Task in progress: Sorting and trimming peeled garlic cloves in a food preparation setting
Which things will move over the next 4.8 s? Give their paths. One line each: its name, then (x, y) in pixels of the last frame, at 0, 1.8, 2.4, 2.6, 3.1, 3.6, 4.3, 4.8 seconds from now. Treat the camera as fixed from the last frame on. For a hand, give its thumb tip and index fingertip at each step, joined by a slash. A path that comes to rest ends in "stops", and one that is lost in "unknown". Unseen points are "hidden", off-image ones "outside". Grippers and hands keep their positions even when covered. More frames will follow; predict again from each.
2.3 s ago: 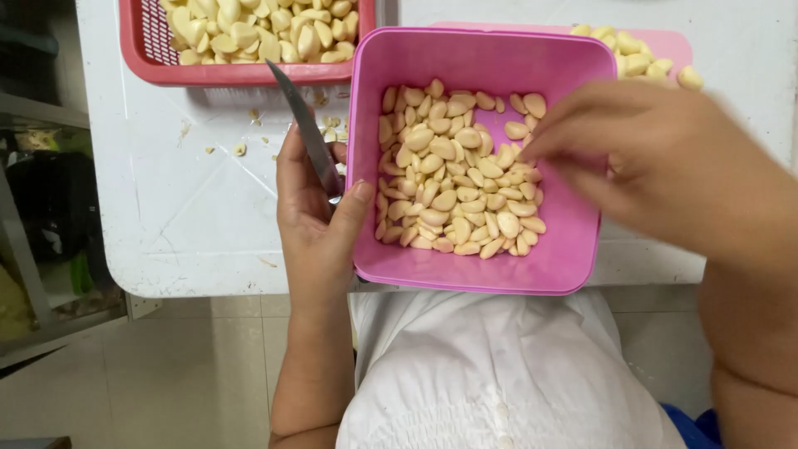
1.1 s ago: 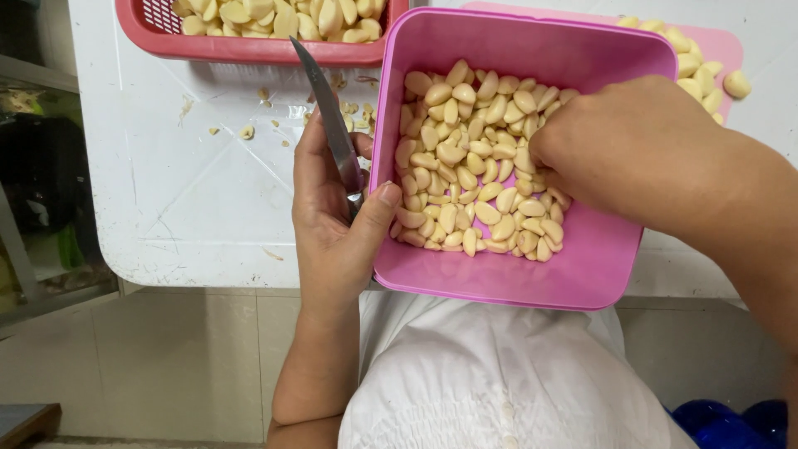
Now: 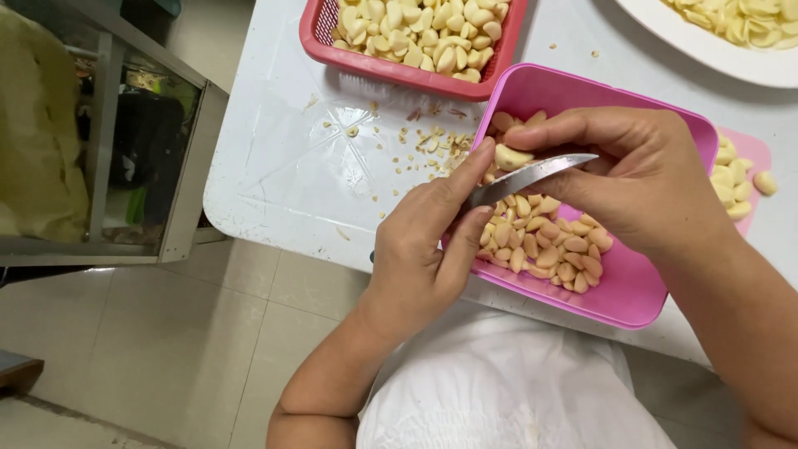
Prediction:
small paring knife: (501, 188) (398, 127) (415, 137) (423, 135) (517, 213) (521, 219) (445, 152) (411, 128)
slender peeled garlic clove: hidden hidden hidden hidden (540, 186) (526, 200) hidden hidden
left hand: (482, 210)/(486, 149) (395, 143)/(393, 123) (416, 150)/(401, 120) (423, 157)/(412, 128) (502, 225)/(504, 182) (498, 231)/(508, 198) (434, 175)/(433, 158) (403, 155)/(414, 140)
right hand: (536, 187)/(516, 135) (532, 80)/(534, 79) (546, 225)/(547, 232) (537, 228)/(545, 234) (544, 205)/(535, 175) (528, 213)/(510, 166) (525, 241)/(510, 248) (520, 195)/(505, 159)

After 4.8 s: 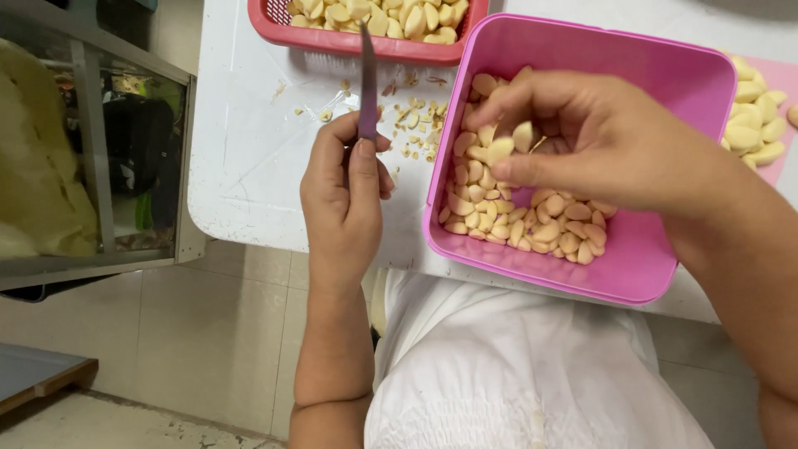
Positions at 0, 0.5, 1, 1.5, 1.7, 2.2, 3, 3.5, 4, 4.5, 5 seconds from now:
small paring knife: (368, 112) (439, 134) (453, 144) (447, 161) (386, 137) (389, 130) (463, 128) (471, 132) (355, 122) (355, 114) (356, 133)
peeled garlic clove: (499, 151) (465, 152) hidden hidden hidden hidden hidden hidden hidden hidden hidden
left hand: (362, 144)/(375, 125) (456, 180)/(422, 158) (449, 170)/(432, 161) (443, 180)/(427, 194) (399, 144)/(383, 166) (400, 152)/(397, 123) (457, 151)/(448, 143) (465, 146)/(428, 175) (363, 127)/(365, 141) (356, 131)/(359, 110) (382, 136)/(362, 110)
right hand: (496, 175)/(476, 135) (465, 136)/(463, 155) (462, 136)/(446, 131) (473, 126)/(457, 135) (482, 135)/(471, 109) (476, 136)/(473, 145) (486, 136)/(463, 138) (485, 131)/(474, 129) outside/(517, 19) (543, 138)/(537, 144) (532, 217)/(528, 216)

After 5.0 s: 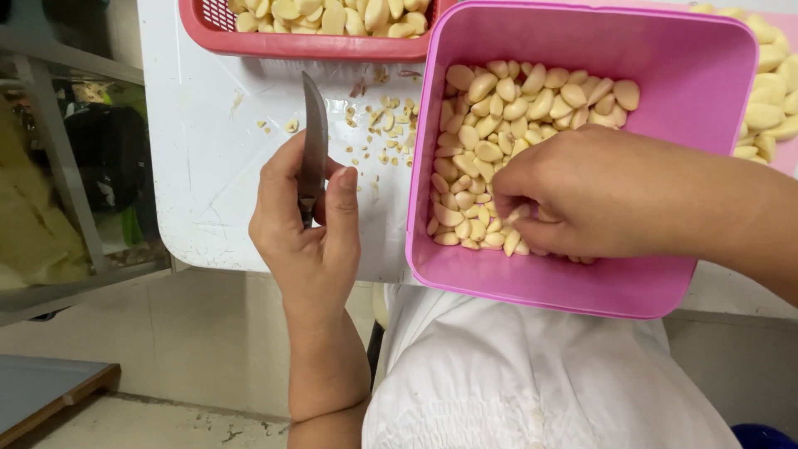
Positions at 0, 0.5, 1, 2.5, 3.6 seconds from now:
small paring knife: (313, 168) (317, 177) (335, 195) (403, 216) (347, 135)
left hand: (343, 170)/(317, 140) (343, 182)/(320, 150) (353, 204)/(337, 166) (408, 235)/(381, 255) (362, 162)/(357, 175)
right hand: (523, 229)/(520, 226) (481, 230)/(483, 224) (481, 232)/(475, 226) (436, 224)/(396, 206) (410, 143)/(390, 96)

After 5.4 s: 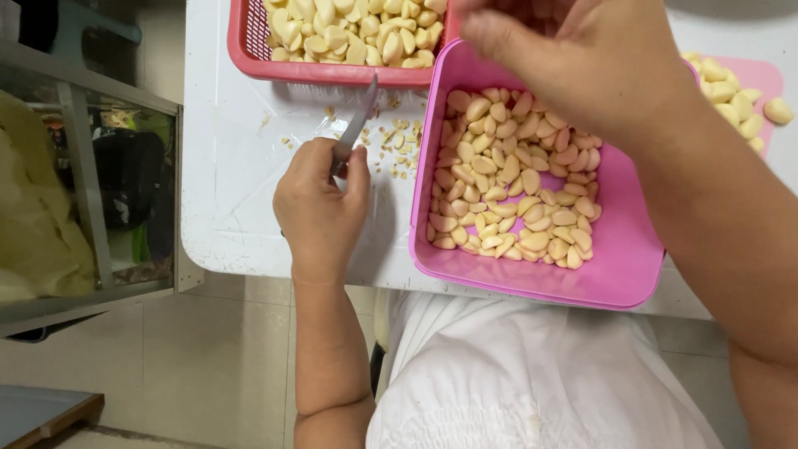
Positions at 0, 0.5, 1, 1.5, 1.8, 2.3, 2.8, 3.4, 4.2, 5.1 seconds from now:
small paring knife: (345, 142) (404, 156) (399, 160) (395, 163) (392, 160) (379, 153) (331, 130) (343, 136) (393, 147) (392, 143)
left hand: (356, 153)/(347, 172) (435, 182)/(414, 128) (440, 180)/(430, 136) (436, 179)/(430, 140) (433, 181)/(427, 161) (430, 179)/(424, 143) (378, 141)/(370, 150) (372, 147)/(366, 128) (440, 176)/(401, 112) (437, 174)/(400, 108)
right hand: (468, 34)/(466, 33) (607, 179)/(540, 186) (642, 206)/(673, 131) (559, 217)/(563, 228) (574, 224)/(563, 227) (445, 168)/(454, 168) (516, 175)/(478, 163) (506, 210)/(495, 194) (540, 145)/(495, 112) (510, 162)/(468, 142)

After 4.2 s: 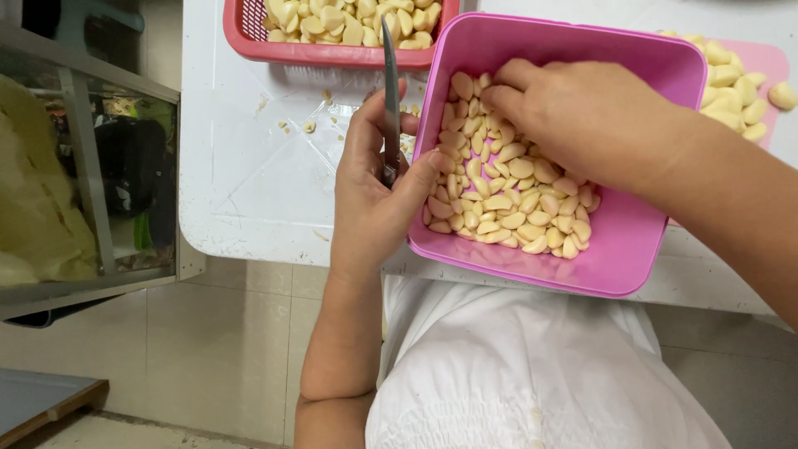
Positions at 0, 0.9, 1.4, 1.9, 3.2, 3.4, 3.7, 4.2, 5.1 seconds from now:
pink square plastic container: (554, 155) (553, 154) (551, 152) (552, 152) (549, 155) (544, 156) (533, 153) (536, 152) (551, 150)
small paring knife: (391, 125) (391, 121) (395, 119) (396, 122) (399, 118) (399, 105) (397, 113) stops
handful of peeled garlic cloves: hidden hidden hidden hidden (722, 51) outside outside (777, 107) hidden
left hand: (438, 154)/(400, 89) (436, 152)/(399, 86) (435, 153)/(403, 89) (435, 152)/(404, 89) (438, 150)/(412, 92) (443, 152)/(416, 92) (443, 146)/(410, 93) (444, 144)/(415, 95) (434, 148)/(415, 98)
right hand: (542, 128)/(496, 95) (511, 145)/(469, 125) (538, 136)/(532, 131) (540, 188)/(528, 172) (757, 28)/(722, 15) outside outside (754, 133)/outside (757, 151)/(749, 113)

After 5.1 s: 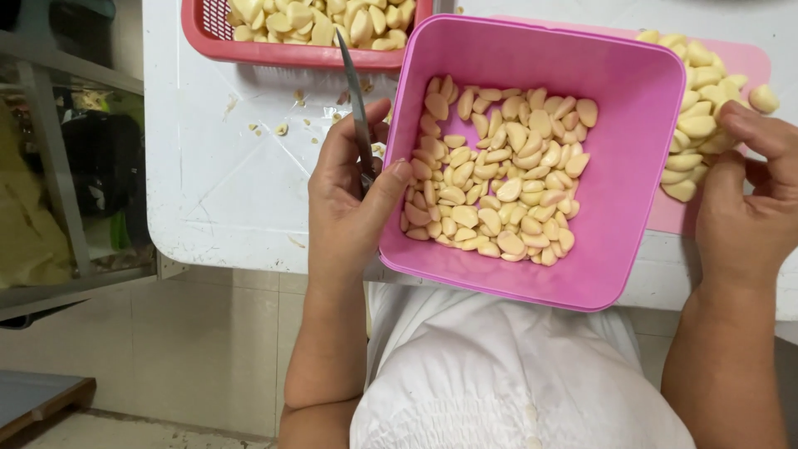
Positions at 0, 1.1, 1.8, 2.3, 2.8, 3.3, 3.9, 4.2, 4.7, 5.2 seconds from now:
pink square plastic container: (526, 162) (507, 168) (519, 155) (528, 150) (530, 156) (529, 157) (529, 156) (529, 154) (533, 153) (513, 159)
handful of peeled garlic cloves: hidden hidden hidden hidden hidden hidden hidden hidden (485, 185) outside
right hand: (735, 161)/(727, 124) (645, 154)/(645, 151) (588, 160)/(545, 154) (535, 228)/(529, 223) (489, 184)/(479, 163) (460, 179)/(432, 167) (493, 179)/(489, 156) (489, 194)/(476, 184) (493, 202)/(461, 195) outside

